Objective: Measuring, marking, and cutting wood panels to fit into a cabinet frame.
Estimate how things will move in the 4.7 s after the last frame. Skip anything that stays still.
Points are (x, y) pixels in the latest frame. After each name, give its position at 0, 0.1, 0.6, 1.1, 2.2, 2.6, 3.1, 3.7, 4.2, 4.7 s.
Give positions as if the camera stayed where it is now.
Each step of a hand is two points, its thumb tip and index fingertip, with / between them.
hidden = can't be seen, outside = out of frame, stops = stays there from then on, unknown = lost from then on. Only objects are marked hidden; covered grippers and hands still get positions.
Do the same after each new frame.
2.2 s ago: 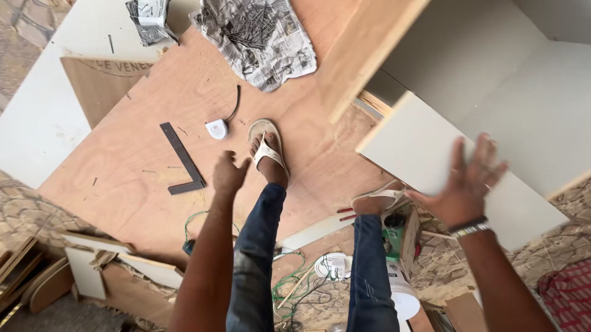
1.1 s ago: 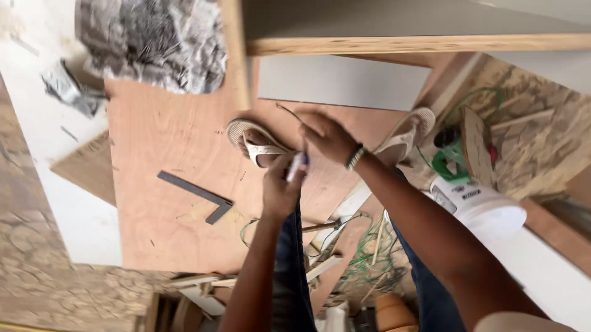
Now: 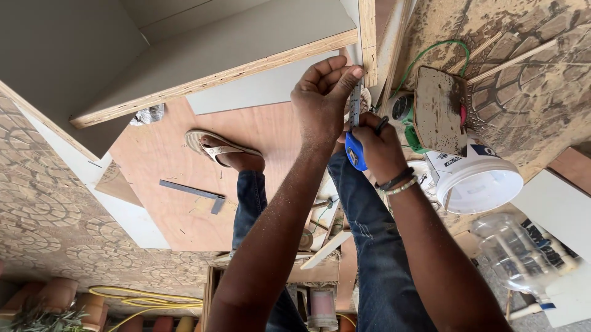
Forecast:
blue and white tape measure: (356, 151) (360, 145) (367, 136) (361, 133) (326, 151) (196, 238) (172, 213) (159, 206) (158, 204) (176, 208)
left hand: (358, 72)/(344, 59) (355, 68)/(343, 60) (353, 71)/(354, 74) (348, 69)/(350, 70) (308, 85)/(310, 81) (144, 167)/(150, 165) (154, 142)/(168, 145) (163, 147)/(170, 140) (156, 150)/(166, 146) (151, 162)/(149, 159)
right hand: (358, 127)/(350, 132) (360, 120)/(351, 127) (361, 110)/(352, 118) (359, 106)/(353, 115) (329, 124)/(325, 124) (196, 215)/(196, 225) (170, 195)/(173, 187) (164, 178)/(167, 179) (171, 178)/(176, 182) (183, 179)/(180, 183)

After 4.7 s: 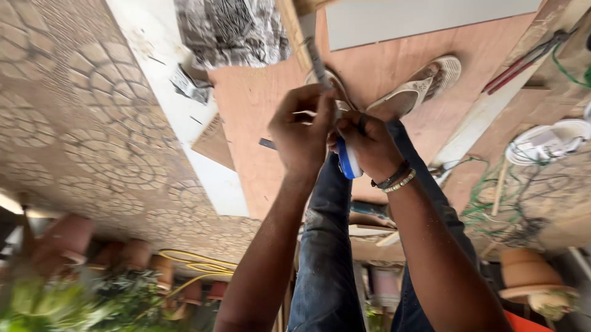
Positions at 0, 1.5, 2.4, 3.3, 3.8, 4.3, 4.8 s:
blue and white tape measure: (347, 158) (353, 158) (353, 158) (346, 162) (344, 162) (341, 164) (322, 163)
left hand: (327, 93)/(321, 91) (308, 80)/(303, 87) (305, 92)/(306, 84) (301, 96)/(302, 89) (301, 94)/(301, 86) (296, 94)/(295, 87) (315, 92)/(318, 67)
right hand: (342, 124)/(337, 129) (316, 133)/(314, 152) (314, 135)/(311, 152) (309, 139)/(306, 155) (308, 138)/(304, 153) (308, 138)/(303, 153) (310, 131)/(303, 145)

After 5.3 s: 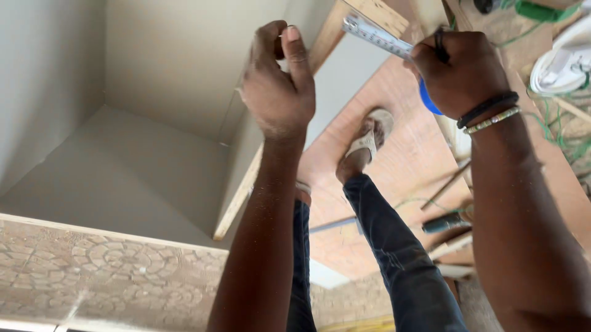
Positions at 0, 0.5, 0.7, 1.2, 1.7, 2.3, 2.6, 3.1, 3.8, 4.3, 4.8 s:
blue and white tape measure: (430, 96) (424, 91) (425, 92) (397, 172) (479, 261) outside (571, 180) (459, 46) (447, 99) (476, 17) (506, 39)
narrow plywood panel with one white face: (344, 81) (344, 81) (344, 81) (344, 81) (344, 81) (344, 81) (344, 81) (325, 111) (383, 188) (376, 61) (386, 91)
left hand: (299, 25)/(284, 21) (294, 11)/(292, 28) (294, 10)/(292, 27) (267, 66)/(265, 71) (249, 152)/(227, 141) (219, 175)/(196, 169) (312, 194)/(276, 172) (361, 101)/(312, 59) (297, 119)/(316, 79) (388, 58)/(383, 58) (397, 63)/(374, 67)
right hand: (416, 49)/(423, 61) (409, 47)/(405, 61) (411, 46)/(405, 58) (376, 146)/(374, 165) (454, 250)/(438, 239) outside (540, 158)/(532, 159) (416, 46)/(430, 35) (436, 118)/(395, 162) (467, 43)/(439, 11) (455, 60)/(466, 35)

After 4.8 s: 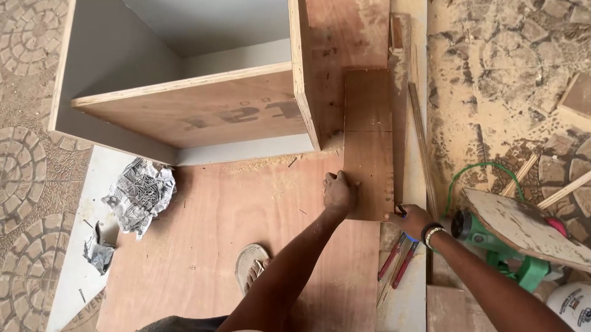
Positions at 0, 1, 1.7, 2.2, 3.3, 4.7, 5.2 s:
blue and white tape measure: (410, 236) (412, 199) (410, 198) (399, 199) (409, 188) (434, 208) (431, 195)
narrow plywood panel with one white face: (368, 144) (381, 129) (381, 129) (381, 129) (381, 129) (400, 112) (431, 115)
left hand: (359, 183)/(344, 178) (346, 187)/(340, 195) (376, 218)/(366, 187) (377, 221)/(370, 191) (381, 228)/(374, 197) (429, 163)/(418, 146) (519, 195)/(529, 181)
right hand: (385, 215)/(394, 214) (398, 192)/(405, 195) (396, 191)/(406, 193) (379, 184)/(403, 189) (447, 209)/(432, 198) (432, 186)/(429, 177) (422, 162)/(432, 162)

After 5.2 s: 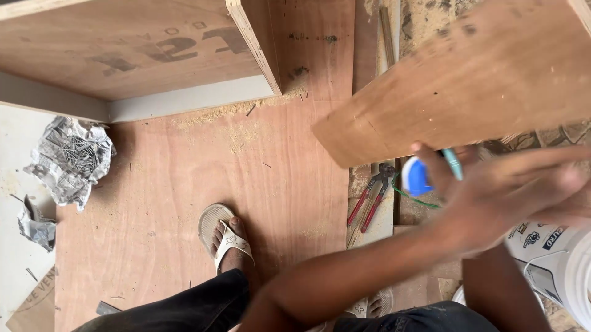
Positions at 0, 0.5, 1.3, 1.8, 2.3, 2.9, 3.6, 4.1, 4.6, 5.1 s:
blue and white tape measure: (418, 175) (392, 109) (363, 172) (343, 170) (319, 164) (318, 166) (318, 165) (319, 167) (317, 163) (300, 218)
narrow plywood panel with one white face: (457, 88) (354, 109) (373, 121) (373, 121) (373, 121) (373, 121) (373, 121) (373, 121) (373, 121) (354, 154)
light blue pen: (452, 163) (402, 83) (394, 181) (377, 170) (400, 162) (402, 163) (380, 173) (378, 175) (414, 148) (411, 199)
left hand: (532, 180)/(542, 161) (346, 133)/(327, 130) (382, 188)/(367, 158) (353, 177)/(346, 169) (325, 167)/(321, 163) (323, 165)/(323, 164) (323, 164)/(324, 164) (323, 164)/(324, 163) (320, 163)/(321, 163) (307, 215)/(305, 220)
right hand: (411, 137)/(421, 135) (387, 79)/(388, 85) (384, 166)/(383, 166) (363, 169)/(363, 166) (390, 154)/(389, 151) (389, 157)/(391, 150) (360, 166)/(365, 166) (358, 167)/(364, 168) (404, 137)/(400, 131) (393, 191)/(388, 186)

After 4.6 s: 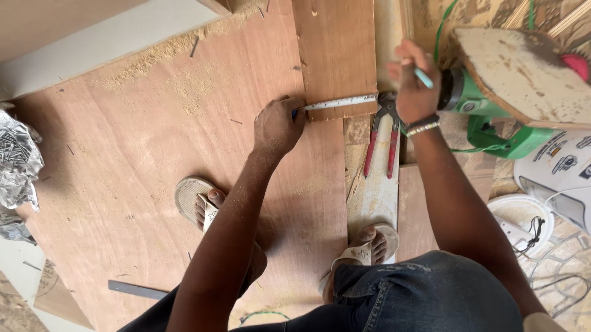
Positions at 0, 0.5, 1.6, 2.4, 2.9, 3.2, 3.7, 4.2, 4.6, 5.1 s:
blue and white tape measure: (295, 113) (283, 184) (277, 49) (276, 49) (275, 48) (276, 48) (275, 48) (277, 47) (274, 49) (222, 168)
narrow plywood panel with one white face: (336, 52) (329, 108) stops
light blue pen: (420, 75) (417, 142) (381, 67) (360, 65) (361, 65) (357, 65) (355, 63) (356, 61) (474, 75) hidden
left hand: (299, 113)/(301, 112) (291, 178)/(291, 183) (285, 54)/(280, 60) (285, 55)/(282, 60) (284, 54)/(282, 60) (285, 53)/(283, 60) (287, 54)/(283, 59) (287, 53)/(283, 58) (285, 53)/(283, 40) (279, 188)/(286, 144)
right hand: (407, 61)/(401, 53) (393, 135)/(388, 128) (373, 40)/(358, 47) (339, 57)/(344, 55) (339, 57)/(344, 55) (333, 57)/(339, 55) (332, 57)/(339, 56) (334, 55)/(339, 54) (407, 76)/(423, 56) (531, 264)/(537, 254)

